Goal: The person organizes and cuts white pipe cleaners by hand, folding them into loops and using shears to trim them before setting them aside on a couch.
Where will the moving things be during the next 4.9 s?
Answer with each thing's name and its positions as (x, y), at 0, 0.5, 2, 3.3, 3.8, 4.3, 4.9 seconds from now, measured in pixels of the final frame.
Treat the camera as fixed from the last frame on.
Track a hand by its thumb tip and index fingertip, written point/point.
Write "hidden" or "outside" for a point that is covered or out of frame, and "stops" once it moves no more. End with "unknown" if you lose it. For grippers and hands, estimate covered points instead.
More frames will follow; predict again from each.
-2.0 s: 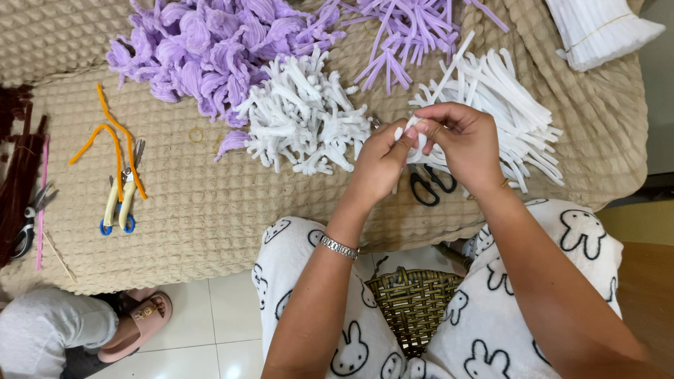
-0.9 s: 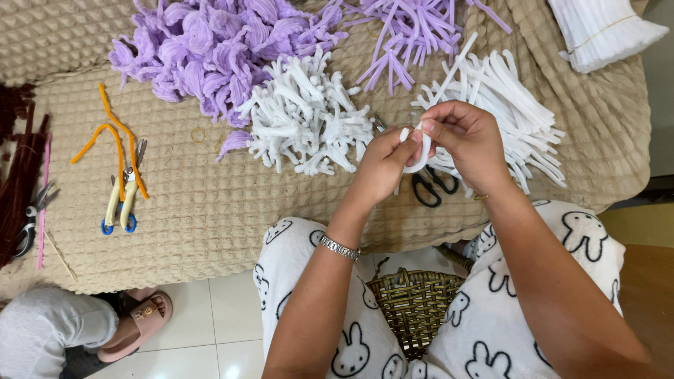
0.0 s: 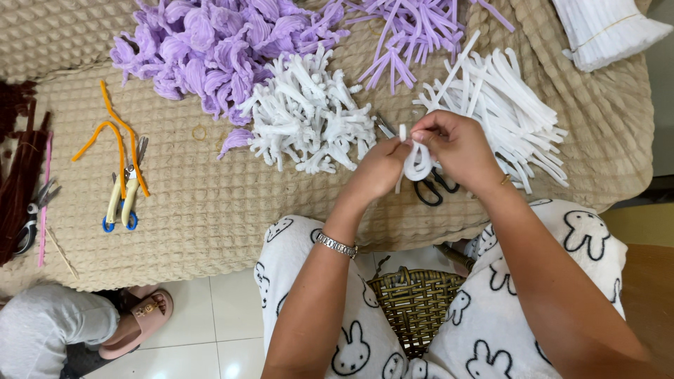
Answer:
folded white pipe cleaner: (417, 160) (417, 173) (433, 158) (429, 156) (430, 151) (424, 169) (438, 123)
pile of twisted white pipe cleaner pieces: (309, 113) (309, 113) (275, 116) (281, 115) stops
left hand: (415, 139)/(413, 140) (415, 156)/(416, 182) (307, 131)/(310, 126) (426, 141)/(428, 141) (427, 133)/(433, 135) (422, 150)/(430, 152) (432, 132)/(432, 128)
right hand: (414, 134)/(414, 129) (407, 144)/(401, 138) (436, 136)/(435, 134) (428, 126)/(427, 119) (428, 128)/(436, 105) (415, 140)/(421, 124) (457, 93)/(463, 93)

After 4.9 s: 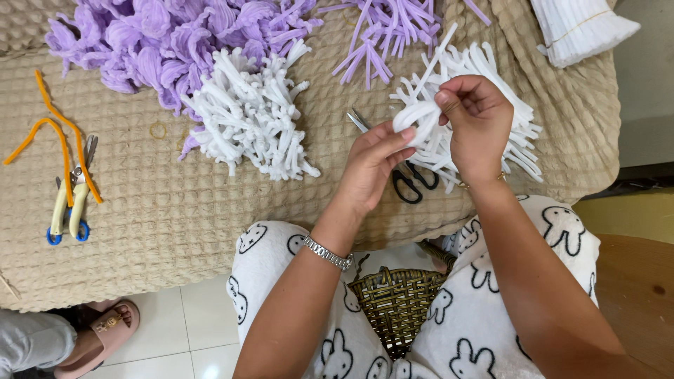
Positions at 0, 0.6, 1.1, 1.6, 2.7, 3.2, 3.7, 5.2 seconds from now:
folded white pipe cleaner: (418, 120) (385, 107) (383, 122) (380, 123) (392, 117) (388, 126) (396, 135) (409, 120)
left hand: (413, 131)/(412, 126) (374, 107)/(375, 103) (374, 103)/(379, 99) (384, 108)/(389, 107) (400, 105)/(395, 99) (380, 109)/(387, 96) (393, 115)/(387, 140) (397, 119)/(407, 142)
right hand: (437, 89)/(443, 88) (403, 116)/(410, 101) (390, 139)/(387, 140) (379, 145)/(381, 164) (394, 119)/(391, 139) (394, 131)/(395, 151) (405, 137)/(410, 160) (414, 108)/(422, 108)

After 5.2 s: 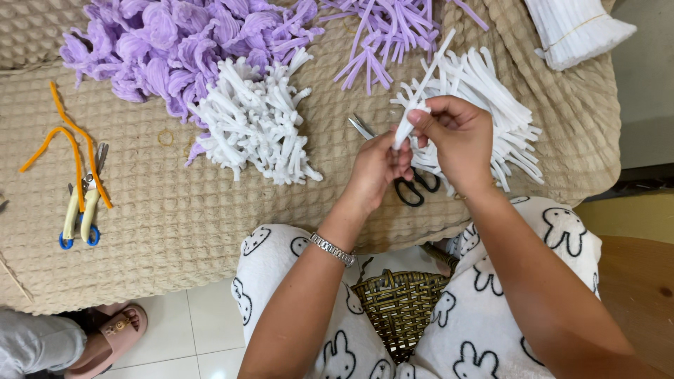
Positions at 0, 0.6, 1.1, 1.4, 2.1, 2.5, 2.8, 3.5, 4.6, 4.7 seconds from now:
folded white pipe cleaner: (408, 124) (406, 123) (404, 126) (406, 130) (409, 136) (407, 143) (404, 149) (411, 171) (380, 128) (378, 125)
left hand: (397, 124)/(407, 146) (404, 124)/(412, 119) (402, 123)/(410, 120) (407, 129)/(415, 126) (409, 132)/(418, 129) (406, 126)/(411, 116) (400, 128)/(410, 128) (410, 149)/(414, 155) (381, 114)/(381, 116) (370, 112)/(369, 108)
right hand: (413, 113)/(420, 112) (414, 113)/(420, 95) (417, 110)/(419, 105) (417, 116)/(420, 110) (415, 117)/(418, 106) (415, 117)/(414, 109) (413, 124)/(410, 117) (407, 140)/(410, 133) (381, 144)/(388, 157) (390, 153)/(387, 168)

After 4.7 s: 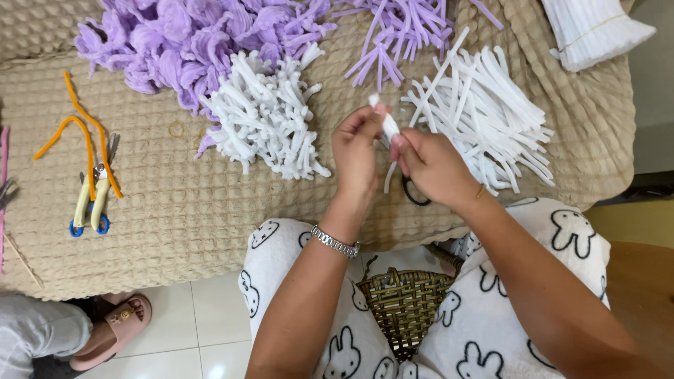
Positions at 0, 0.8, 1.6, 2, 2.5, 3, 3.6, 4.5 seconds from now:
folded white pipe cleaner: (388, 122) (391, 121) (405, 103) (431, 112) (435, 108) (418, 103) (445, 159) (402, 125)
left hand: (380, 110)/(379, 105) (384, 101)/(389, 98) (420, 123)/(422, 132) (418, 141)/(414, 143) (408, 112)/(414, 137) (390, 106)/(388, 129) (425, 141)/(409, 163) (396, 111)/(382, 127)
right hand: (398, 151)/(395, 166) (406, 131)/(405, 152) (417, 132)/(415, 150) (420, 118)/(423, 125) (441, 94)/(429, 103) (428, 109)/(439, 90) (439, 109)/(445, 111) (395, 145)/(396, 160)

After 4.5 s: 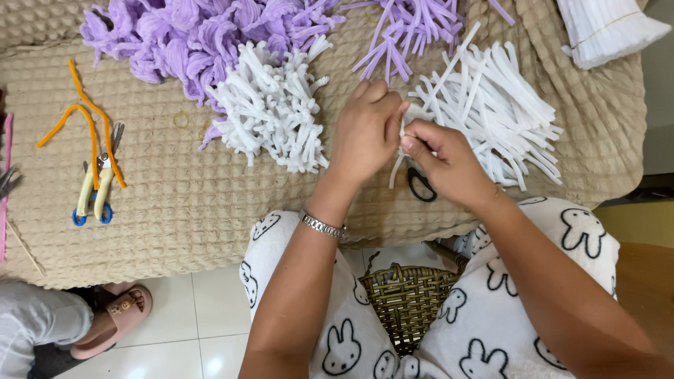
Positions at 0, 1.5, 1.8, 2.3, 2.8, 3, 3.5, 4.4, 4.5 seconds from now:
folded white pipe cleaner: (413, 118) (410, 147) (440, 153) (444, 93) (442, 116) (419, 122) (432, 121) (420, 153) (421, 133)
left hand: (408, 104)/(393, 120) (394, 142)/(397, 137) (420, 161)/(413, 167) (424, 119)/(436, 133) (417, 131)/(416, 149) (417, 133)/(418, 147) (422, 121)/(426, 115) (414, 151)/(418, 157) (416, 131)/(420, 141)
right hand: (405, 138)/(406, 153) (409, 132)/(416, 136) (431, 134)/(434, 132) (450, 109)/(453, 97) (434, 131)/(443, 87) (423, 129)/(415, 125) (434, 116)/(430, 123) (414, 151)/(415, 156) (423, 126)/(419, 135)

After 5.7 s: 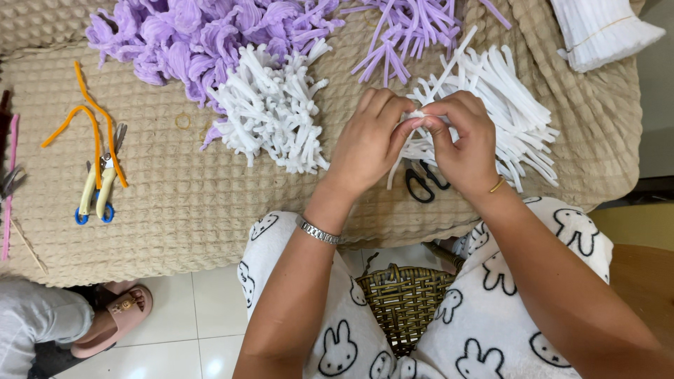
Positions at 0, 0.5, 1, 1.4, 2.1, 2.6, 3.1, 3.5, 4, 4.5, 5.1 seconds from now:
folded white pipe cleaner: (417, 115) (416, 130) (363, 128) (363, 142) (363, 174) stops
long white pipe cleaner: (431, 96) (431, 96) (431, 96) (431, 96) (421, 121) (413, 101) (439, 66) (377, 40) (410, 46) (406, 30) (433, 38)
left hand: (420, 122)/(412, 112) (412, 127)/(414, 131) (363, 149)/(361, 155) (394, 155)/(392, 154) (385, 134)/(388, 126) (410, 141)/(409, 135) (428, 126)/(429, 120) (388, 93)/(390, 87) (410, 103)/(410, 100) (408, 115)/(407, 108) (417, 123)/(418, 116)
right hand: (423, 113)/(422, 113) (413, 122)/(415, 122) (427, 143)/(434, 124) (472, 123)/(473, 121) (432, 118)/(420, 96) (418, 116)/(418, 115) (443, 90)/(445, 73) (392, 142)/(388, 143) (395, 141)/(388, 143) (409, 124)/(408, 140) (405, 138)/(410, 156)

